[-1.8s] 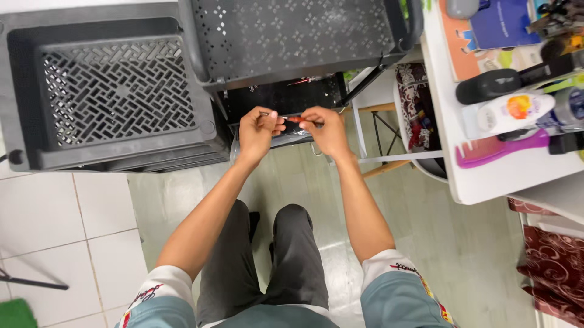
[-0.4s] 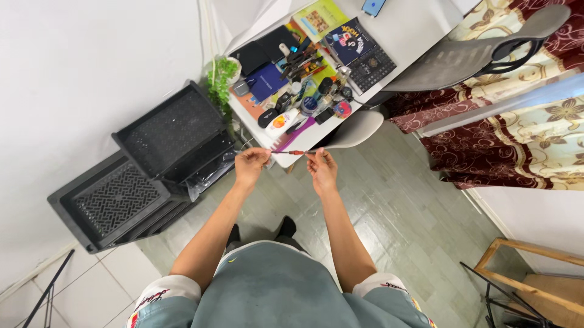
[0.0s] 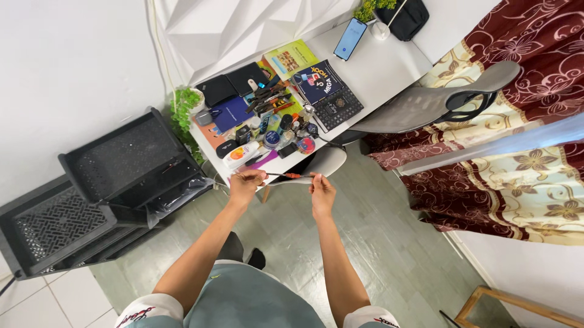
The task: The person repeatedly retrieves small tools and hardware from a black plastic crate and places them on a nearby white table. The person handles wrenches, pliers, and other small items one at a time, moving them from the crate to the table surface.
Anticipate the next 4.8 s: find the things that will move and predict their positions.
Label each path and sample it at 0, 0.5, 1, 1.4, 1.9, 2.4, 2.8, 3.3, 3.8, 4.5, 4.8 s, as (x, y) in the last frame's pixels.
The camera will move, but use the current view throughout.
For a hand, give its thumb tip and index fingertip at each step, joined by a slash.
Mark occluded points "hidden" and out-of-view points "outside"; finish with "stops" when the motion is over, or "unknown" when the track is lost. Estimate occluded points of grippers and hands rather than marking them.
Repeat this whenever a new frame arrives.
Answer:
small red-handled screwdriver: (290, 175) (310, 112) (290, 74) (276, 85) (277, 89) hidden hidden hidden hidden hidden hidden
left hand: (263, 175)/(265, 173) (288, 109)/(288, 106) (269, 82)/(267, 79) (258, 93)/(256, 94) (257, 95)/(249, 99) (255, 75)/(247, 80) (268, 84)/(258, 89) (249, 183)/(240, 187) (210, 222)/(205, 225) (171, 191)/(172, 196) (171, 188)/(173, 192)
right hand: (318, 175)/(310, 175) (334, 113)/(334, 115) (311, 69)/(309, 68) (288, 81)/(284, 82) (283, 80)/(281, 83) (278, 72)/(272, 72) (264, 82)/(254, 83) (247, 169)/(233, 166) (226, 207)/(216, 202) (190, 191)/(186, 184) (186, 186)/(183, 180)

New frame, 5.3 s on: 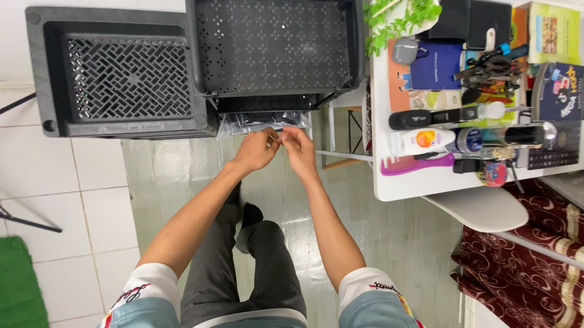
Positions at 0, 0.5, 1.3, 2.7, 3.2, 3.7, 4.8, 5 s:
translucent tube with red ends: hidden (297, 88) (291, 101) (280, 127) (284, 135) (321, 198) outside outside
small dark metal hardware pieces: hidden (253, 87) hidden (281, 95) (307, 127) (362, 196) outside outside
left hand: (276, 142)/(276, 139) (282, 101)/(281, 98) (279, 93)/(280, 93) (264, 123)/(264, 123) (266, 135)/(265, 134) (298, 175)/(298, 182) outside outside
right hand: (284, 137)/(283, 130) (294, 88)/(298, 80) (287, 107)/(287, 98) (282, 91)/(284, 91) (310, 131)/(312, 124) (366, 206)/(367, 190) outside outside

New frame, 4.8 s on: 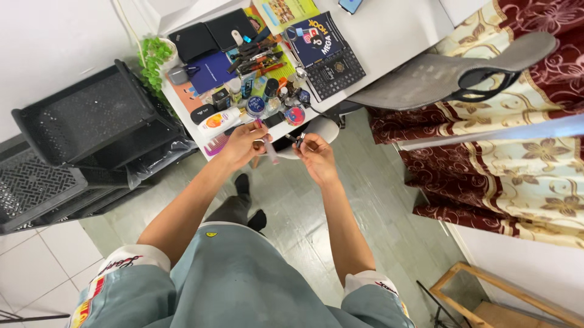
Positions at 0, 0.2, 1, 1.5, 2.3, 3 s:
translucent tube with red ends: (268, 146) (285, 113) (291, 71) (278, 31) (272, 54) hidden
small dark metal hardware pieces: (297, 140) (307, 107) (274, 46) hidden hidden hidden
left hand: (264, 129)/(266, 131) (268, 100)/(273, 103) (271, 73)/(275, 74) (267, 28)/(271, 27) (268, 64)/(255, 68) (272, 45)/(255, 52)
right hand: (303, 146)/(305, 140) (309, 109)/(310, 103) (276, 48)/(277, 46) (289, 23)/(284, 27) (280, 53)/(277, 47) (261, 49)/(252, 30)

